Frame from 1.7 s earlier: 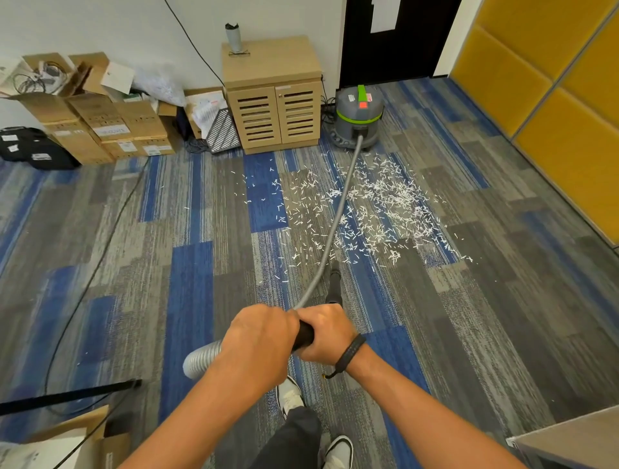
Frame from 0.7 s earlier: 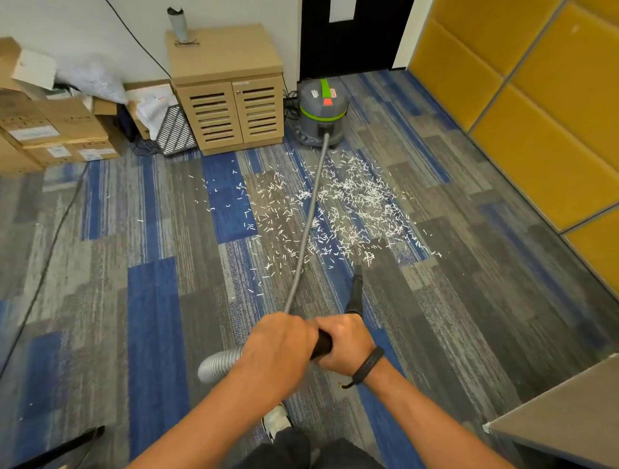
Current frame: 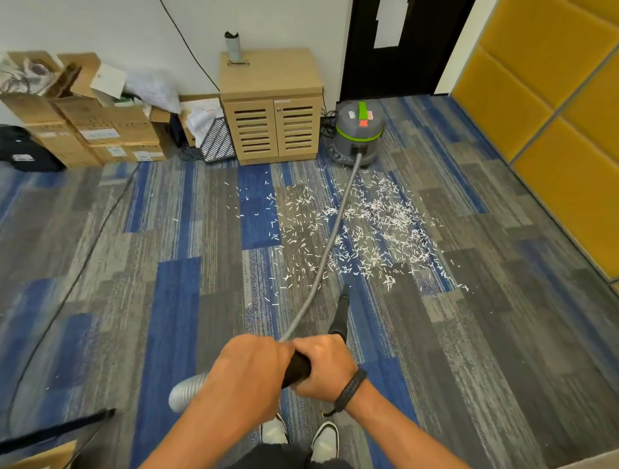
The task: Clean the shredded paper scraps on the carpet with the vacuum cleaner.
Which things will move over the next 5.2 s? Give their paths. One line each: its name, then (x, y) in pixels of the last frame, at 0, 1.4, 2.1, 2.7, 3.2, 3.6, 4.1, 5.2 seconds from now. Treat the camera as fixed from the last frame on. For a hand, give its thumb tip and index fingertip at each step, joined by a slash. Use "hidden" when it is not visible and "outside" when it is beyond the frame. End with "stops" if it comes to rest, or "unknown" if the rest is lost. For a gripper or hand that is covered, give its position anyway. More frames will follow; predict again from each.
black vacuum wand with grey hose: (301, 366) (163, 328) (133, 295) (48, 247) (1, 221) outside (43, 196) (105, 168)
left hand: (271, 364)/(286, 346) (125, 319)/(146, 307) (102, 281)/(129, 274) (17, 227)/(42, 228) outside outside (10, 182)/(40, 181) (84, 148)/(103, 149)
right hand: (291, 371)/(291, 359) (156, 330)/(166, 323) (129, 302)/(132, 285) (49, 254)/(63, 246) (4, 229)/(26, 224) outside/(10, 220) (40, 202)/(59, 197) (104, 177)/(115, 173)

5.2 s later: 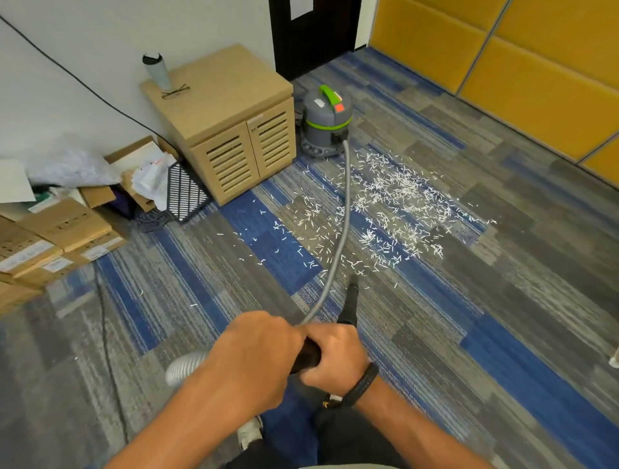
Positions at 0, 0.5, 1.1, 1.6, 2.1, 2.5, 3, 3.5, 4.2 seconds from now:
black vacuum wand with grey hose: (309, 353) (276, 375) (311, 367) (337, 343) (311, 344) (309, 341) (248, 313) (259, 278) (185, 313)
left hand: (285, 349)/(300, 331) (244, 371)/(263, 356) (279, 363)/(294, 346) (313, 336)/(325, 318) (286, 346)/(303, 322) (286, 342)/(301, 320) (195, 379)/(202, 341) (243, 356)/(260, 321) (183, 318)/(184, 313)
right hand: (300, 362)/(297, 343) (264, 381)/(262, 362) (298, 373)/(298, 359) (327, 349)/(326, 335) (303, 350)/(306, 336) (302, 347)/(305, 336) (246, 320)/(276, 279) (246, 300)/(261, 295) (181, 336)/(184, 316)

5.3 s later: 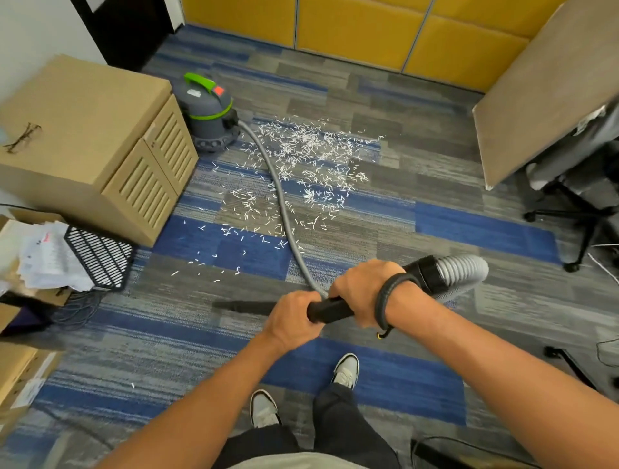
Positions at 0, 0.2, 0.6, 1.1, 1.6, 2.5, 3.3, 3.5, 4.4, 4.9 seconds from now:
black vacuum wand with grey hose: (327, 310) (331, 301) (329, 294) (311, 305) (281, 297) (260, 247) (250, 231) (243, 224) (251, 225) (259, 206)
left hand: (322, 318)/(316, 314) (326, 310)/(323, 307) (321, 303)/(319, 300) (307, 314)/(305, 308) (278, 308)/(277, 301) (256, 261)/(257, 253) (251, 244)/(248, 238) (246, 239)/(238, 236) (252, 238)/(247, 231) (257, 218)/(253, 209)
right hand: (356, 308)/(344, 303) (359, 305)/(345, 298) (359, 297)/(345, 294) (337, 307)/(330, 305) (308, 299)/(297, 296) (281, 239)/(273, 239) (269, 228)/(261, 225) (262, 219)/(258, 217) (272, 220)/(262, 220) (280, 202)/(273, 202)

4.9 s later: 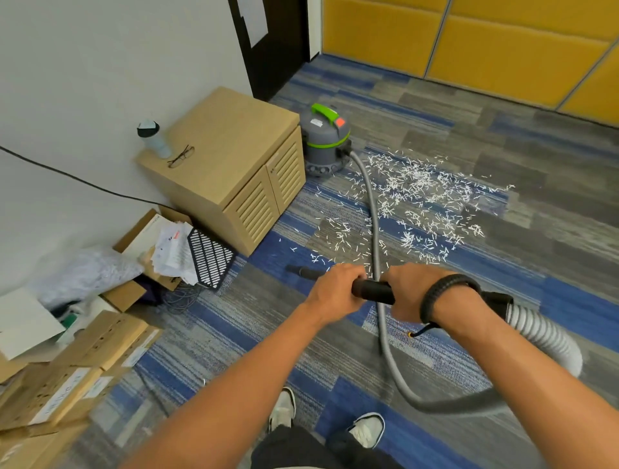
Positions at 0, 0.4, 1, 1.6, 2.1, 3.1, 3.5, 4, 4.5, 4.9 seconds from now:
black vacuum wand with grey hose: (369, 290) (358, 285) (333, 269) (331, 255) (292, 253) (385, 228) (407, 249) (420, 240) (410, 240) (389, 221)
left hand: (363, 297)/(361, 288) (350, 293)/(353, 285) (326, 281)/(325, 255) (323, 247)/(329, 256) (313, 232)/(303, 228) (389, 211)/(373, 238) (318, 275)/(305, 269) (328, 285)/(317, 294) (318, 159)/(317, 133) (247, 60)/(241, 21)
right hand: (398, 300)/(388, 293) (374, 300)/(372, 293) (336, 284)/(341, 286) (313, 265)/(322, 273) (313, 248)/(311, 228) (385, 242)/(389, 237) (427, 249)/(432, 242) (430, 245)/(434, 238) (417, 247)/(421, 239) (392, 240)/(396, 231)

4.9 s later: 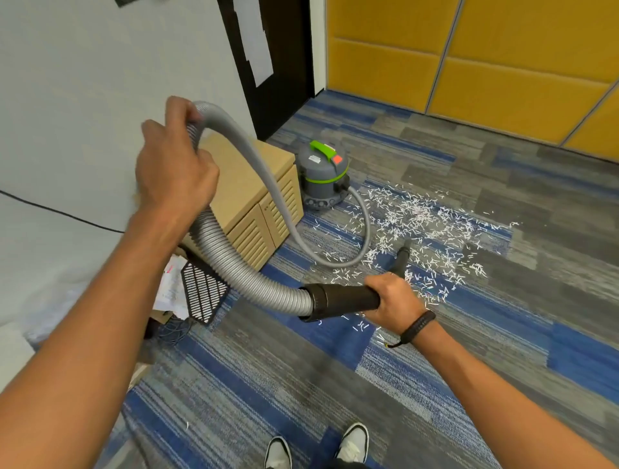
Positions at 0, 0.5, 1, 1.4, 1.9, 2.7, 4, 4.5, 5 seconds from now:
black vacuum wand with grey hose: (348, 299) (266, 322) (262, 366) (240, 356) (219, 339) (184, 386) (275, 417) outside outside
left hand: (196, 148)/(190, 114) (70, 199)/(55, 165) (151, 351)/(155, 333) (227, 315)/(227, 335) (184, 357)/(195, 334) (141, 398)/(159, 368) (241, 431)/(257, 405) outside outside
right hand: (362, 307)/(365, 299) (301, 321)/(299, 312) (274, 360)/(271, 355) (255, 354)/(252, 351) (217, 345)/(222, 340) (190, 385)/(190, 379) (266, 414)/(277, 412) (273, 463)/(282, 460) outside

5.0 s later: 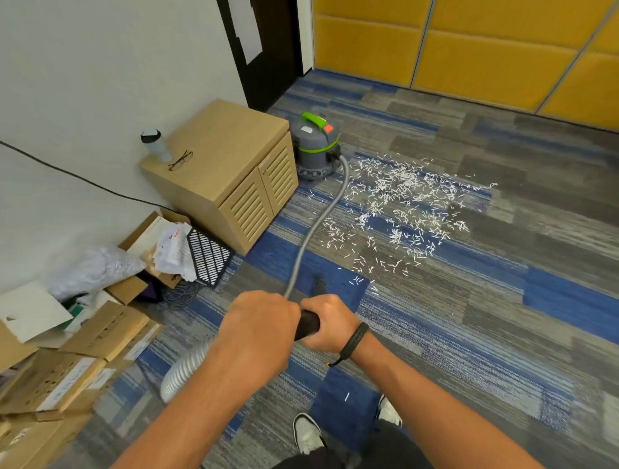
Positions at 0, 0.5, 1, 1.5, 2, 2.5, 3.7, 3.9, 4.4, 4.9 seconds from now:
black vacuum wand with grey hose: (308, 323) (388, 311) (391, 306) (386, 299) (412, 280) (459, 278) (410, 267) (404, 258) (402, 249) (375, 241)
left hand: (280, 330)/(286, 316) (368, 311)/(374, 296) (375, 302)/(382, 287) (375, 297)/(379, 283) (398, 279)/(400, 266) (447, 276)/(448, 264) (404, 261)/(401, 252) (397, 251)/(397, 241) (386, 240)/(388, 233) (361, 239)/(363, 228)
right hand: (298, 328)/(304, 325) (374, 311)/(384, 313) (375, 306)/(388, 307) (373, 301)/(382, 302) (397, 285)/(406, 283) (443, 278)/(448, 281) (396, 270)/(400, 271) (388, 263)/(396, 263) (388, 254)/(393, 254) (365, 246)/(369, 248)

